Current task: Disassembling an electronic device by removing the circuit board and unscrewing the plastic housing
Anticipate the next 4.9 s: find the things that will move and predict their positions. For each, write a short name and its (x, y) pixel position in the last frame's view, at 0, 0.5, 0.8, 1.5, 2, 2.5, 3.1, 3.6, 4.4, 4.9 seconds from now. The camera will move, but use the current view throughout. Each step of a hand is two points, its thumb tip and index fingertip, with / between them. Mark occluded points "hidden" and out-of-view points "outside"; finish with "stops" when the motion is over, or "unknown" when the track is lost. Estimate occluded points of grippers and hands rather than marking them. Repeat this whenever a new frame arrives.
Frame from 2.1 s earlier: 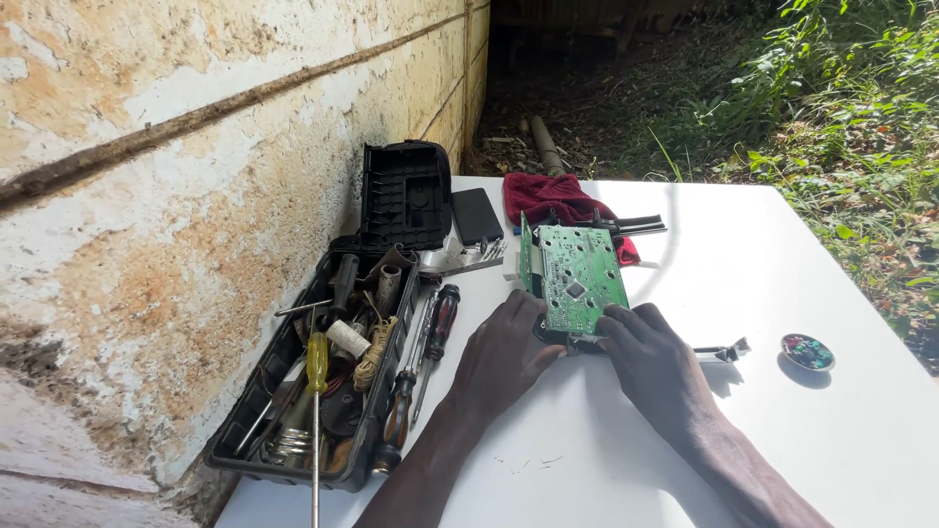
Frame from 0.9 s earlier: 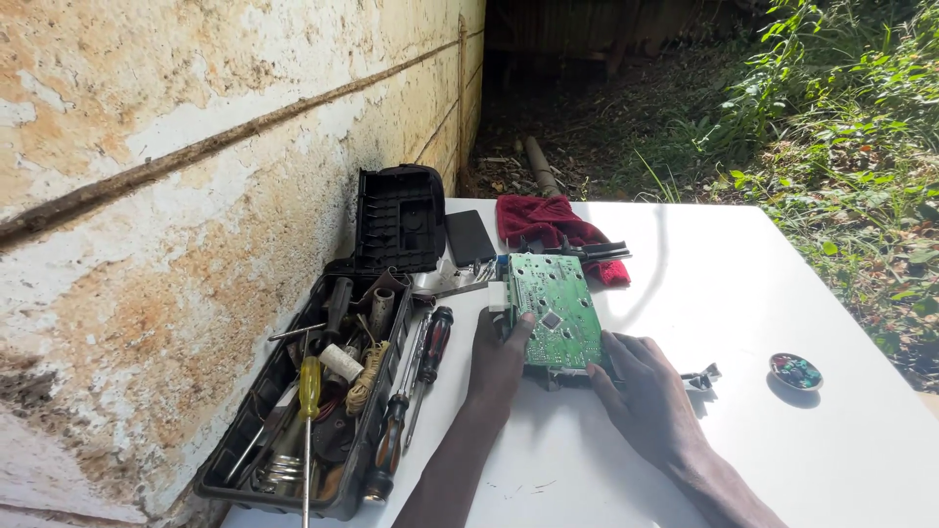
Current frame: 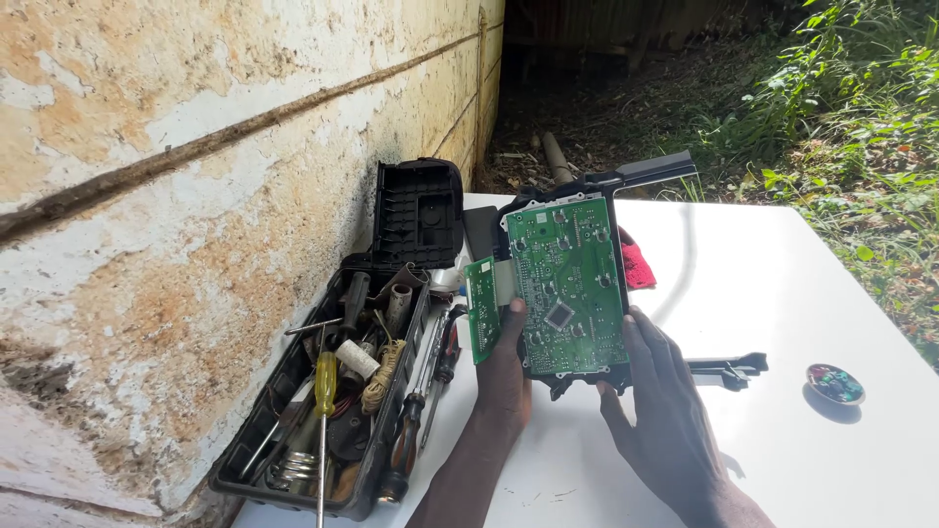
silver car stereo faceplate with green circuit board: (569, 289) (569, 289) (570, 293) (570, 291) (575, 291) (573, 292) (573, 298) (580, 301) (581, 283) (596, 279)
left hand: (520, 305)/(513, 284) (521, 309)/(515, 290) (520, 312)/(515, 295) (533, 314)/(522, 299) (552, 330)/(543, 317) (549, 334)/(539, 312) (543, 316)/(532, 295) (538, 312)/(539, 298) (520, 321)/(523, 322) (559, 350)/(555, 336)
right hand: (604, 383)/(626, 316) (606, 383)/(627, 318) (607, 386)/(627, 321) (606, 385)/(626, 317) (643, 366)/(639, 319) (656, 379)/(621, 352) (647, 368)/(621, 337) (590, 329)/(611, 266) (523, 318)/(628, 261) (549, 326)/(643, 261)

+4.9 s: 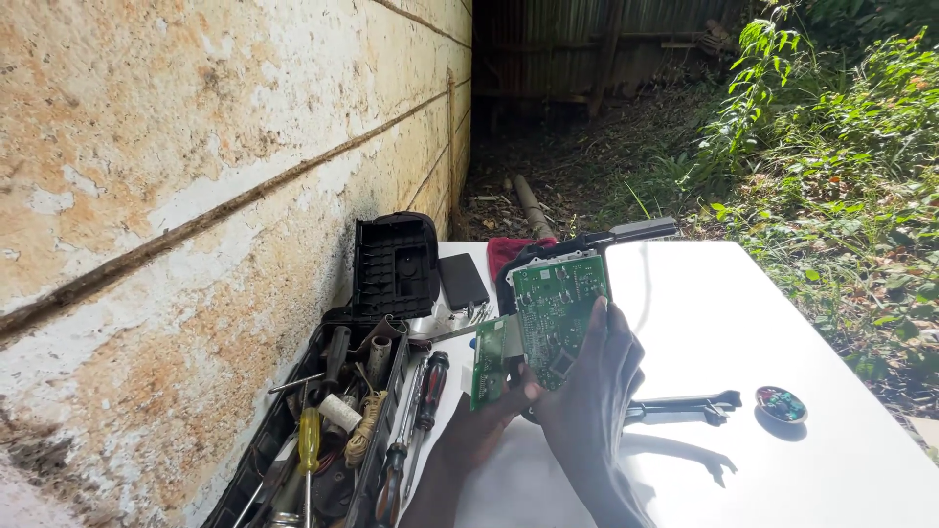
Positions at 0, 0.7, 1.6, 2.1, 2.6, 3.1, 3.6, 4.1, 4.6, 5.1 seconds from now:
silver car stereo faceplate with green circuit board: (563, 320) (528, 356) (530, 366) (530, 352) (534, 342) (541, 340) (559, 348) (578, 331) (586, 420) (595, 428)
left hand: (535, 388)/(530, 375) (472, 347)/(525, 325) (496, 369)/(519, 327) (473, 346)/(489, 309) (469, 339)/(468, 390) (472, 341)/(487, 327) (475, 344)/(475, 325) (450, 337)/(485, 331) (521, 362)/(526, 360) (589, 423)/(593, 403)
right hand: (525, 366)/(604, 301) (530, 400)/(547, 299) (535, 408)/(539, 324) (530, 392)/(555, 314) (534, 403)/(563, 310) (528, 394)/(568, 310) (576, 372)/(613, 285) (602, 350)/(600, 320) (616, 477)/(600, 427) (622, 425)/(607, 399)

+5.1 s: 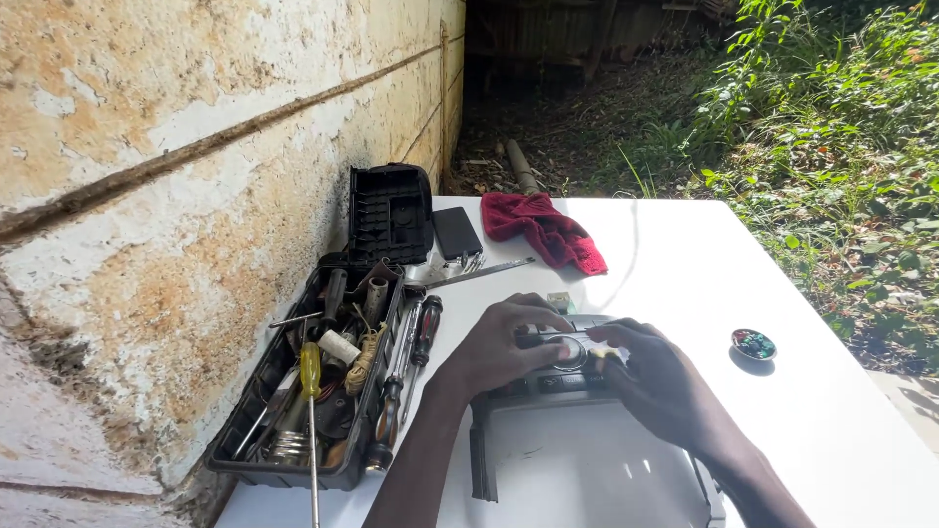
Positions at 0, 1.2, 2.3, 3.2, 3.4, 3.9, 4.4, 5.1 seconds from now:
silver car stereo faceplate with green circuit board: (575, 359) (563, 363) (548, 370) (550, 390) (555, 364) (571, 362) (578, 365) (580, 364)
thin metal pry tool: (408, 337) (408, 337) (408, 337) (430, 335) (442, 298) (624, 322) (597, 353) (610, 365)
screwdriver with red and black handle: (420, 353) (420, 353) (420, 353) (446, 369) (438, 361) stops
left hand: (570, 353)/(574, 336) (552, 359)/(559, 341) (543, 370)/(551, 348) (544, 367)/(542, 350) (555, 367)/(562, 343) (561, 358)/(567, 338) (573, 356)/(577, 341) (569, 356)/(573, 339)
right hand: (600, 357)/(588, 336) (565, 368)/(570, 349) (428, 304)/(412, 317) (448, 314)/(443, 310) (471, 290)/(462, 273) (638, 332)/(644, 331) (612, 335)/(617, 336) (620, 359)/(620, 389)

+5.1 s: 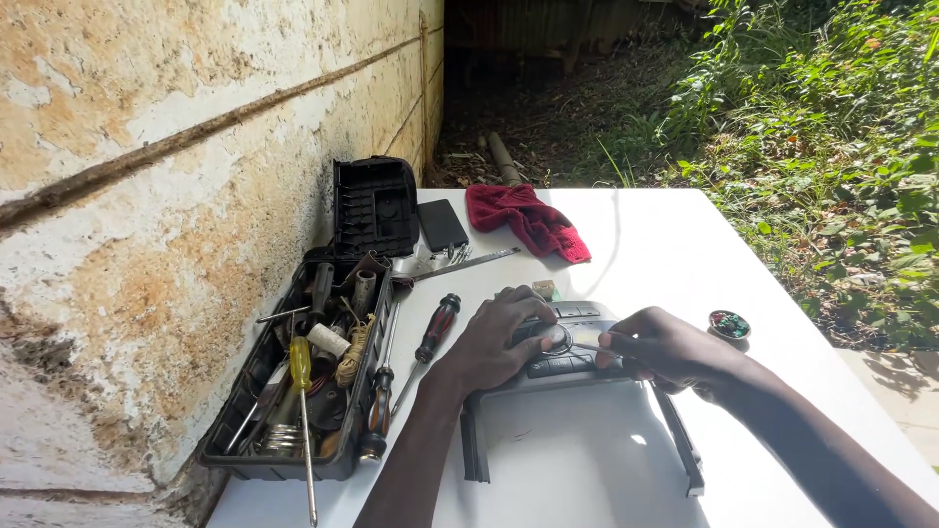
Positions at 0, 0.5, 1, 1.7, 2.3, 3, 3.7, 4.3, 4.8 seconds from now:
silver car stereo faceplate with green circuit board: (563, 348) (564, 348) (559, 350) (557, 349) (558, 348) (560, 349) (555, 345) (554, 342) (544, 348)
thin metal pry tool: (593, 348) (585, 334) (571, 339) (587, 342) (585, 339) (576, 339) (571, 355) (569, 342) (555, 343)
right hand: (601, 341)/(602, 370) (595, 330)/(590, 329) (588, 327)/(584, 323) (605, 338)/(596, 349) (590, 336)/(590, 341) (584, 327)/(583, 331) (594, 357)/(599, 373) (585, 335)/(588, 336) (581, 342)/(581, 346)

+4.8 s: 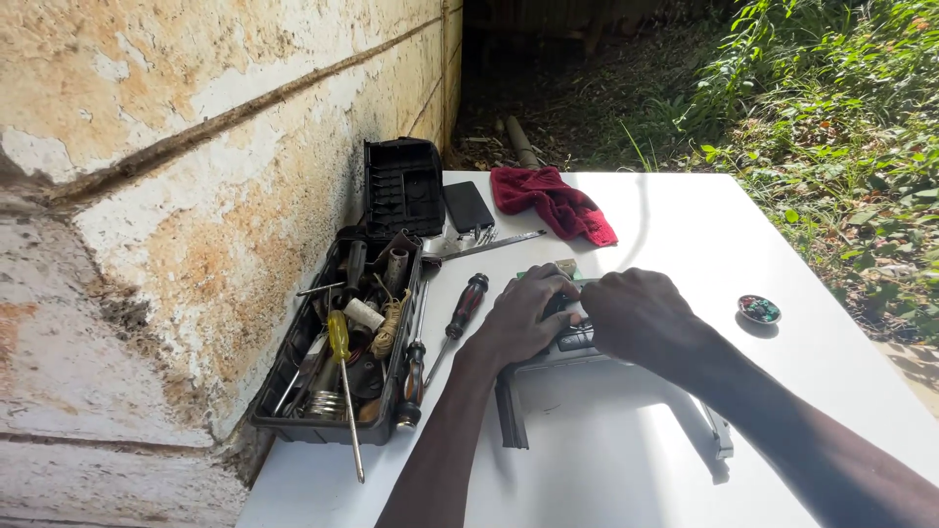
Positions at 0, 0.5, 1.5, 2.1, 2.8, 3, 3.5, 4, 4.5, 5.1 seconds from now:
thin metal pry tool: (585, 321) (595, 332) (595, 314) (609, 325) (612, 319) (611, 313) (594, 314) (602, 330) (614, 317) (599, 311)
right hand: (612, 321)/(612, 325) (612, 328)/(618, 359) (610, 304)/(603, 297) (624, 326)/(629, 328) (626, 322)/(620, 311) (620, 312)/(617, 302) (609, 308)/(607, 303) (615, 329)/(615, 334) (633, 321)/(636, 322) (616, 303)/(613, 301)

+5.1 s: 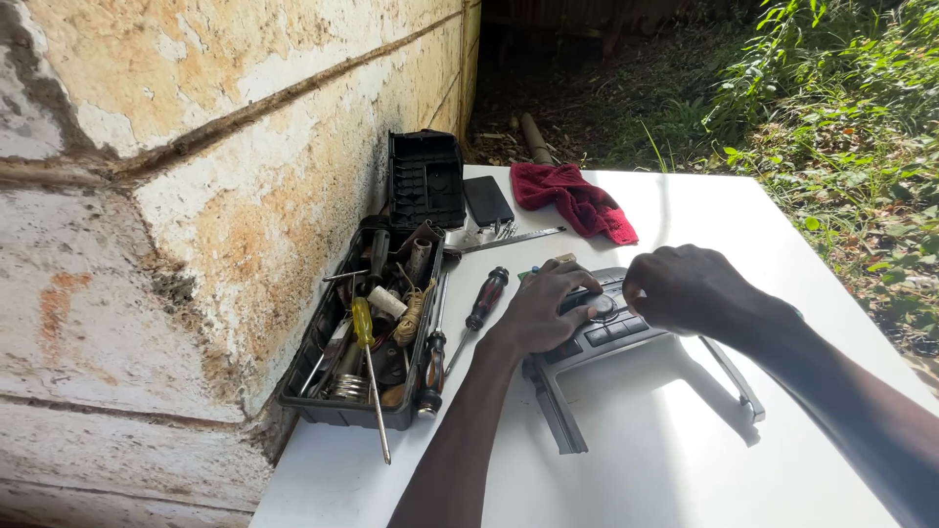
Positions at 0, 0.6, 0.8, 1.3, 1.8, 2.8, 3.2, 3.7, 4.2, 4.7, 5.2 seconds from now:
thin metal pry tool: (624, 308) (611, 306) (612, 302) (625, 307) (628, 316) (609, 312) (603, 309) (626, 316) (621, 324) stops
right hand: (641, 301)/(638, 299) (624, 294)/(620, 290) (615, 291)/(609, 288) (641, 301)/(633, 301) (648, 318)/(639, 333) (631, 300)/(626, 298) (621, 301)/(613, 296) (650, 318)/(650, 322) (648, 332)/(648, 327) (645, 334)/(642, 335) (643, 335)/(647, 337)

